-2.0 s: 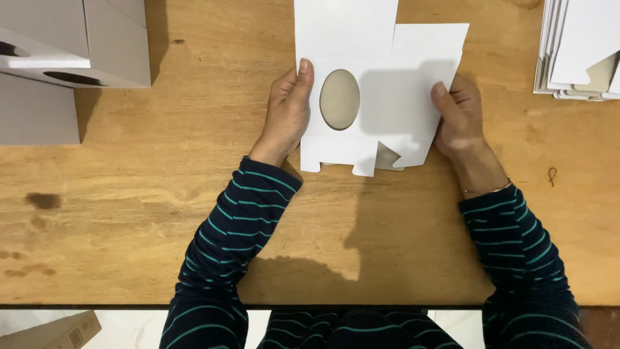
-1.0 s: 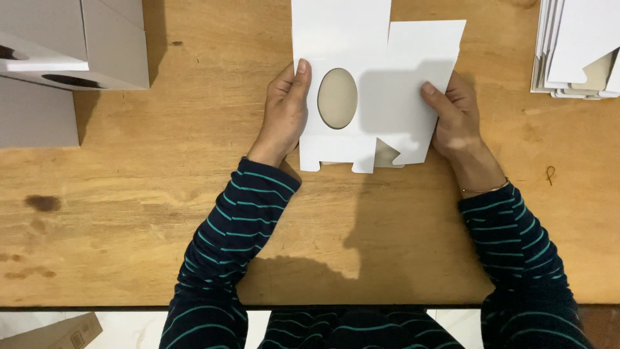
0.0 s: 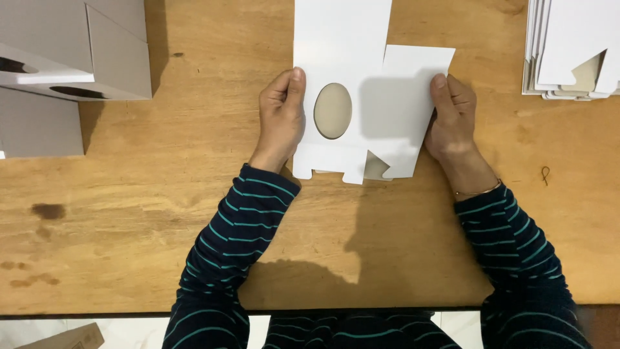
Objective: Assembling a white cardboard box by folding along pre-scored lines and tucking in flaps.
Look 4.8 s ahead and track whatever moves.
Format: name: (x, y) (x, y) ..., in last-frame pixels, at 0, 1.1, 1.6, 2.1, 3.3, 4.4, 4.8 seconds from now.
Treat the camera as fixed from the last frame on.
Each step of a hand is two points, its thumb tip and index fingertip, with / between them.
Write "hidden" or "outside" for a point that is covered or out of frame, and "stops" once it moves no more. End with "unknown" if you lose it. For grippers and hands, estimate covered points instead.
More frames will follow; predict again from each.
white cardboard box with oval window: (365, 103) (369, 89) (372, 80) (373, 72) (369, 57) (377, 52) (373, 59)
left hand: (296, 73)/(312, 83) (296, 70)/(309, 83) (296, 71)/(308, 86) (299, 74)/(310, 92) (291, 72)/(300, 97) stops
right hand: (442, 75)/(431, 99) (446, 74)/(433, 95) (447, 74)/(431, 93) (448, 75)/(433, 94) (437, 72)/(424, 99) (436, 78)/(429, 115) (439, 78)/(437, 112)

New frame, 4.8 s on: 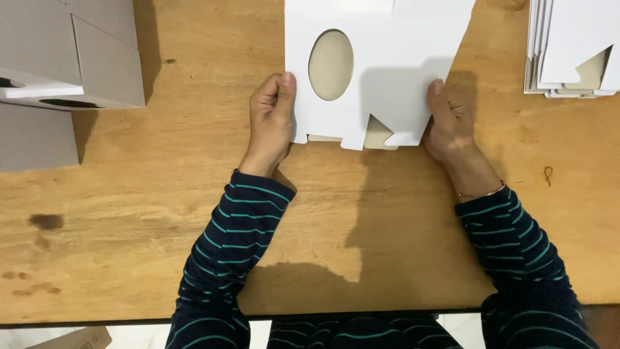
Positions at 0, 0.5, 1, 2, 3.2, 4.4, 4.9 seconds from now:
white cardboard box with oval window: (369, 64) (367, 83) (362, 104) (362, 108) (392, 102) (384, 125) (487, 128)
left hand: (286, 75)/(294, 100) (289, 76)/(298, 104) (288, 76)/(299, 101) (316, 94)/(289, 48) (301, 126)/(311, 59) (368, 162)/(290, 127) (496, 163)/(461, 164)
right hand: (438, 81)/(437, 115) (437, 68)/(420, 103) (440, 77)/(432, 113) (441, 83)/(442, 59) (463, 86)/(429, 69) (429, 110)/(385, 115) (584, 346)/outside

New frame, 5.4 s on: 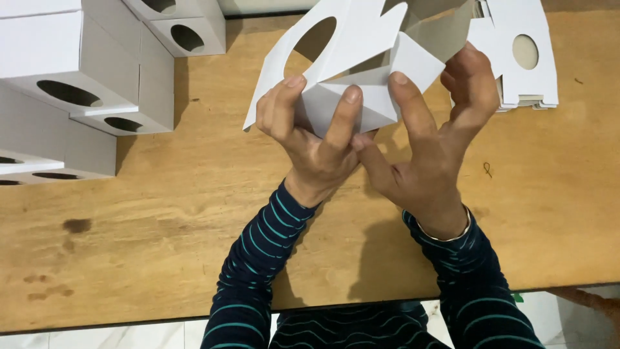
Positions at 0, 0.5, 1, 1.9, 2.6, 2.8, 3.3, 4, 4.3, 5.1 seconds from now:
white cardboard box with oval window: (360, 60) (384, 68) (410, 98) (390, 113) (403, 72) (396, 65) (392, 72) (391, 79) (394, 78) (396, 81)
left hand: (367, 111)/(354, 94) (386, 104)/(363, 92) (361, 137)/(328, 52) (303, 111)/(314, 57) (388, 137)/(387, 95) (373, 124)/(373, 110) (360, 114)/(362, 108) (350, 114)/(363, 110) (361, 117)/(366, 109) (360, 115)/(372, 115)
right hand: (364, 123)/(395, 81) (412, 138)/(465, 72) (439, 132)/(548, 50) (421, 174)/(434, 112) (394, 125)/(401, 108) (387, 121)/(393, 103) (395, 119)/(396, 106) (391, 112)/(382, 114) (392, 112)/(385, 115) (395, 119)/(391, 120)

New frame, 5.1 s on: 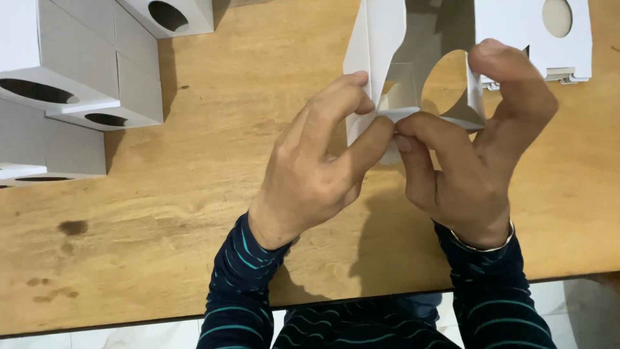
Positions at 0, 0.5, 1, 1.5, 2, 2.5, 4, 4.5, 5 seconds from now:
white cardboard box with oval window: (415, 73) (424, 86) (420, 75) (421, 62) (405, 54) (397, 46) (387, 54) (395, 47) (379, 57)
left hand: (369, 117)/(384, 117) (385, 128)/(389, 136) (389, 120)/(392, 129) (389, 116)/(390, 122) (375, 114)/(380, 122) (363, 112)/(374, 115) (357, 111)/(376, 121) (354, 112)/(374, 126) (357, 108)/(362, 130)
right hand: (413, 120)/(407, 119) (425, 133)/(416, 129) (420, 127)/(412, 126) (417, 122)/(415, 118) (404, 126)/(402, 116) (397, 121)/(398, 115) (405, 118)/(401, 120) (408, 120)/(400, 116) (408, 120)/(401, 113)

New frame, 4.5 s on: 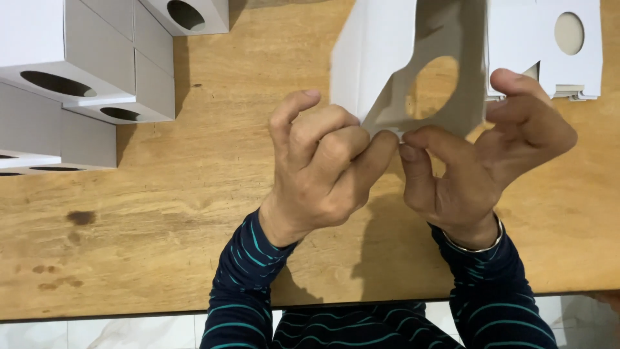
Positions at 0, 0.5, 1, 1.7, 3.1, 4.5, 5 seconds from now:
white cardboard box with oval window: (412, 66) (395, 74) (392, 69) (380, 71) (384, 79) stops
left hand: (369, 125)/(387, 139) (371, 121)/(375, 142) (375, 122)/(385, 141) (368, 121)/(380, 142) (377, 125)/(390, 148) (389, 131)/(387, 151) (386, 134)/(392, 148)
right hand: (421, 135)/(412, 130) (421, 135)/(413, 127) (422, 137)/(417, 132) (416, 133)/(415, 131) (422, 145)/(421, 151) (418, 140)/(414, 142) (420, 141)/(417, 145)

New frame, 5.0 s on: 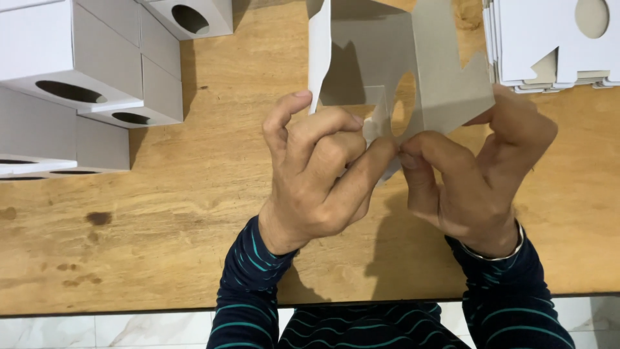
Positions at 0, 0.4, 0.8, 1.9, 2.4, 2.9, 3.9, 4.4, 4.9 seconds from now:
white cardboard box with oval window: (380, 76) (386, 79) (388, 75) (390, 79) (389, 78) (391, 76) (392, 59) (396, 53) (400, 60)
left hand: (378, 131)/(386, 145) (384, 127)/(377, 149) (375, 127)/(378, 147) (383, 125)/(379, 148) (381, 125)/(374, 145) (365, 126)/(382, 140) (365, 113)/(362, 122) (363, 110)/(367, 111) (363, 117)/(375, 120)
right hand: (415, 138)/(413, 142) (423, 137)/(418, 138) (427, 138)/(423, 136) (427, 135)/(413, 138) (426, 136)/(416, 136) (419, 136)/(414, 133) (413, 120)/(414, 125) (400, 111)/(399, 113) (403, 113)/(399, 117)

